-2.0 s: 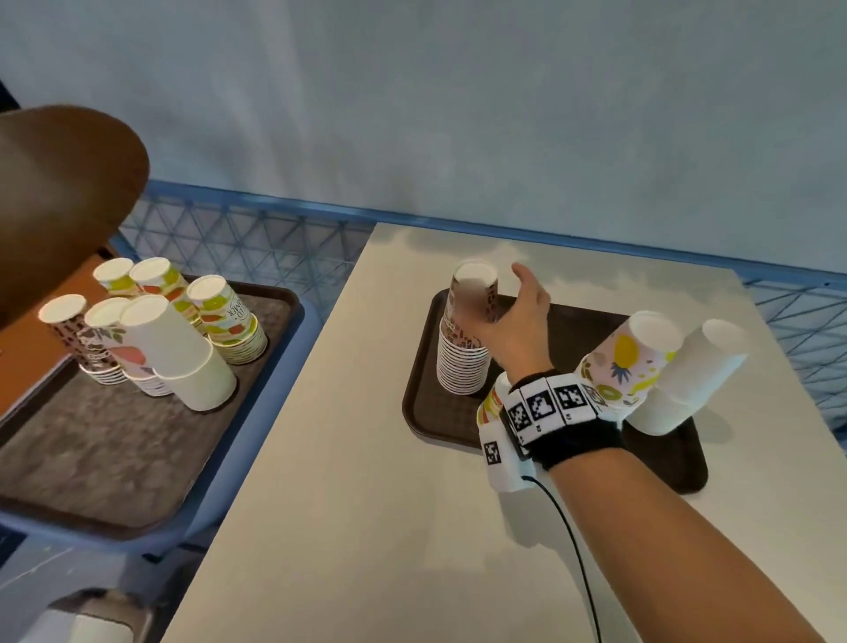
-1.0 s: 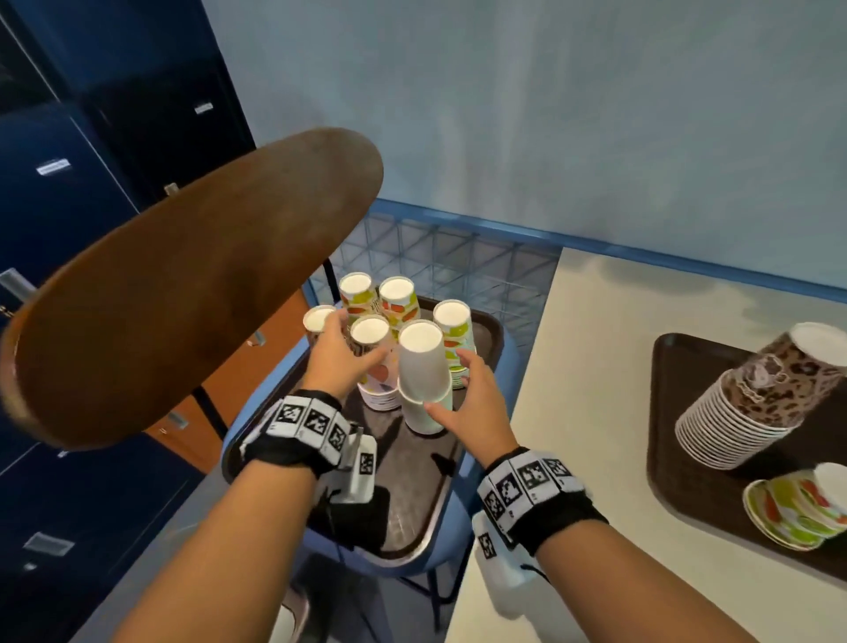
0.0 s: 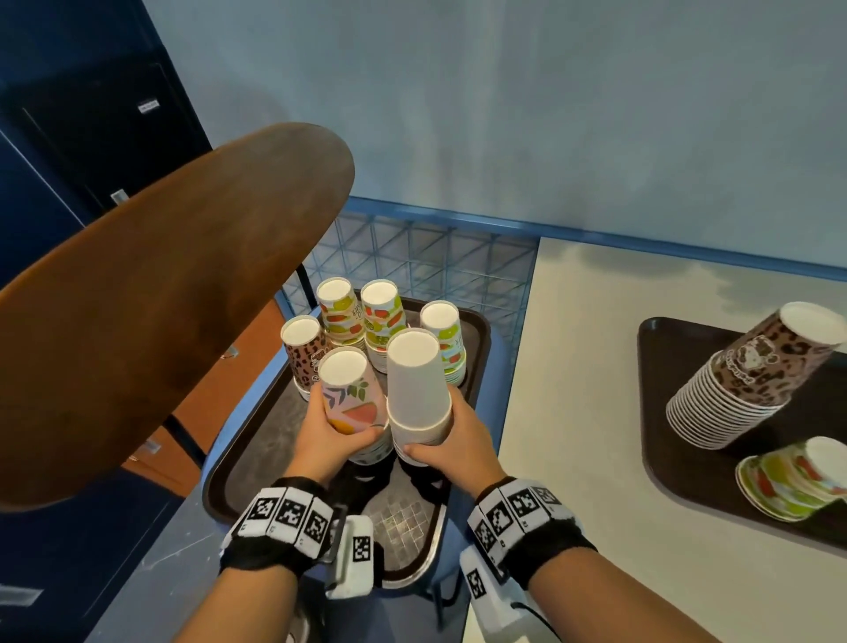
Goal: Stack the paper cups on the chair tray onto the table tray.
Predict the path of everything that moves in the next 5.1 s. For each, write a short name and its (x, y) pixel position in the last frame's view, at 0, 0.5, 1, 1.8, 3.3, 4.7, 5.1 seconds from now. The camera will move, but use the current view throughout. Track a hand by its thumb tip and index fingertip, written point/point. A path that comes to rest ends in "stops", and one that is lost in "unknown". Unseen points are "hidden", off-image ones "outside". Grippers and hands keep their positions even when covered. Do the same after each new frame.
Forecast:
short pink fruit-print cup stack: (353, 400) (382, 423) (452, 423) outside outside stops
short white cup stack: (417, 394) (474, 416) (581, 437) outside hidden outside outside
left hand: (379, 434)/(348, 380) (419, 461)/(374, 416) (506, 476)/(447, 398) outside unknown
right hand: (399, 447)/(426, 385) (455, 474)/(481, 407) (548, 504)/(591, 440) outside unknown

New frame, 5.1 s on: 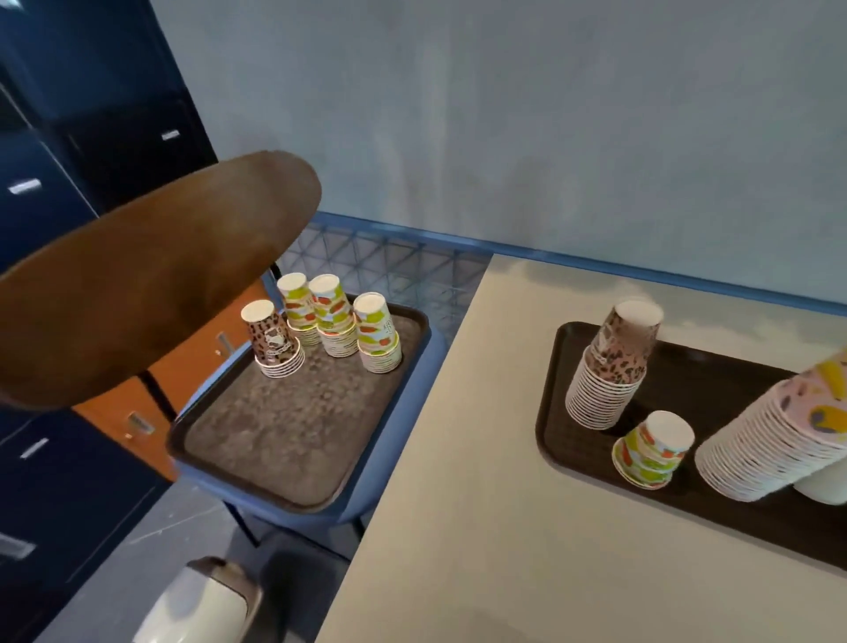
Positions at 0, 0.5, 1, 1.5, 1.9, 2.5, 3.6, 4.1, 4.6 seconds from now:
short leopard-print cup stack: (271, 338) (271, 338) (271, 338) (271, 338) (276, 337) (282, 355) (651, 269) (628, 330) (628, 330)
green and orange cup stack: (377, 331) (377, 331) (377, 331) (377, 331) (371, 330) (371, 356) (790, 457) (816, 482) hidden

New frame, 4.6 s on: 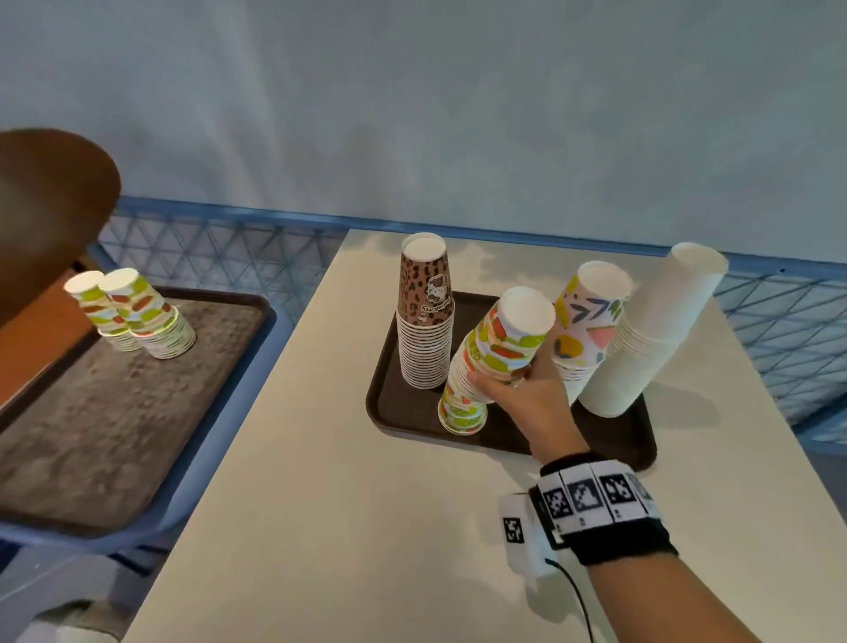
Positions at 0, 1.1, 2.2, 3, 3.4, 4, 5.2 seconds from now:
green and orange cup stack: (147, 313) (147, 313) (157, 322) (160, 342) (270, 352) (591, 393) hidden
green and orange cup stack: (101, 309) (101, 309) (121, 327) (123, 365) (229, 364) (462, 290) (478, 370)

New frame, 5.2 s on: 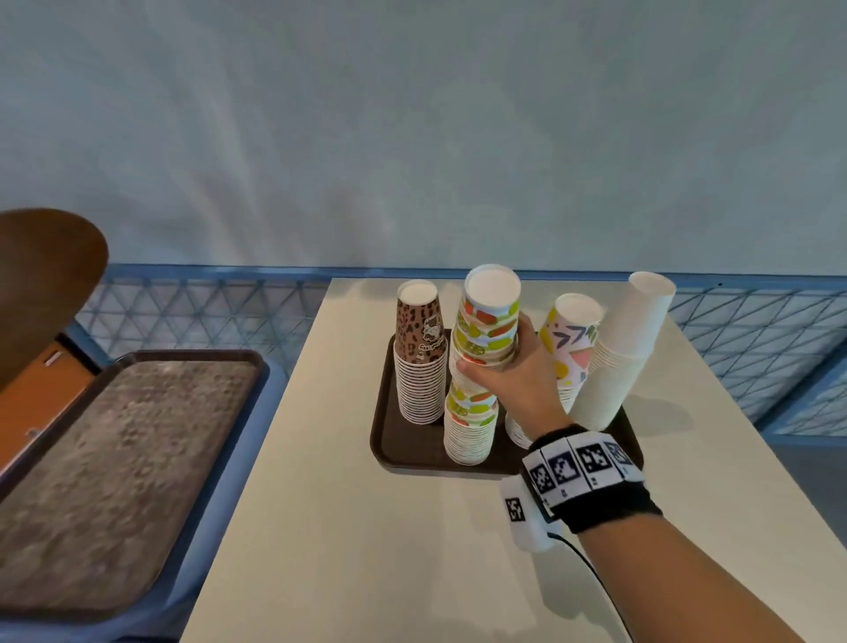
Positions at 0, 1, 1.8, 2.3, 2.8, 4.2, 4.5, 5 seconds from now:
short pink fruit-print cup stack: (569, 339) (569, 339) (549, 346) (538, 289) (539, 275) (550, 268) stops
short white cup stack: (637, 316) (637, 316) (621, 326) (618, 321) (609, 308) (606, 263) stops
short leopard-print cup stack: (420, 325) (420, 325) (420, 325) (420, 325) (420, 325) (420, 325) (420, 330) (413, 298)
tall leopard-print cup stack: (421, 388) (421, 388) (421, 388) (421, 388) (421, 388) (421, 388) (421, 391) (417, 355)
small green and orange cup stack: (468, 444) (468, 444) (468, 444) (468, 444) (468, 444) (467, 436) (463, 434) (462, 421)
tall pink fruit-print cup stack: (566, 395) (566, 395) (549, 400) (539, 344) (540, 328) (533, 334) stops
tall white cup stack: (605, 386) (605, 386) (602, 390) (601, 379) (596, 366) (583, 329) stops

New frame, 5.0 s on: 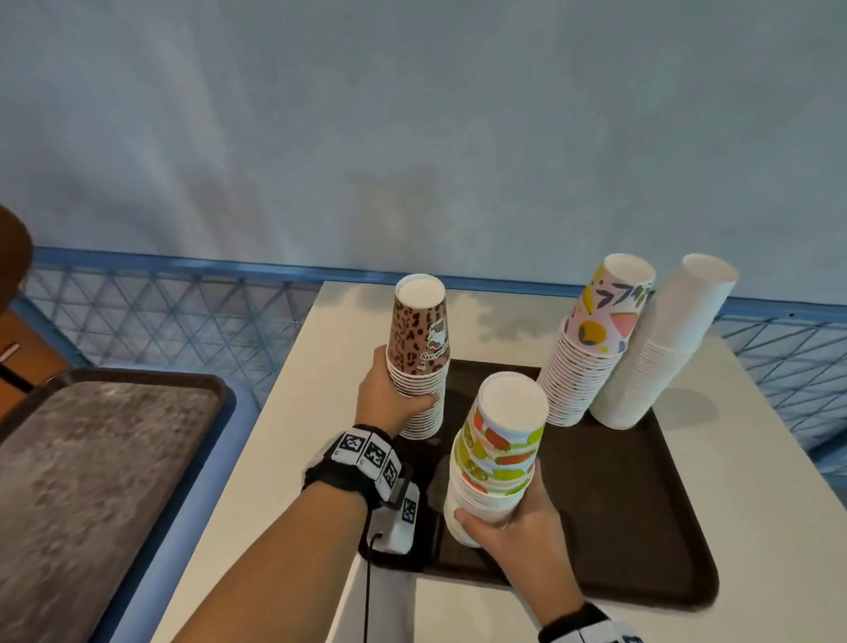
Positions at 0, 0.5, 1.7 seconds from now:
short leopard-print cup stack: (418, 329) (418, 308) (420, 297)
green and orange cup stack: (500, 435) (497, 338) (502, 288)
tall leopard-print cup stack: (420, 402) (422, 377) (424, 366)
small green and orange cup stack: (476, 517) (481, 432) (503, 379)
left hand: (437, 401)/(403, 358) (438, 375)/(407, 339) (517, 327)/(459, 268)
right hand: (454, 521)/(490, 454) (464, 428)/(495, 370) (559, 393)/(608, 366)

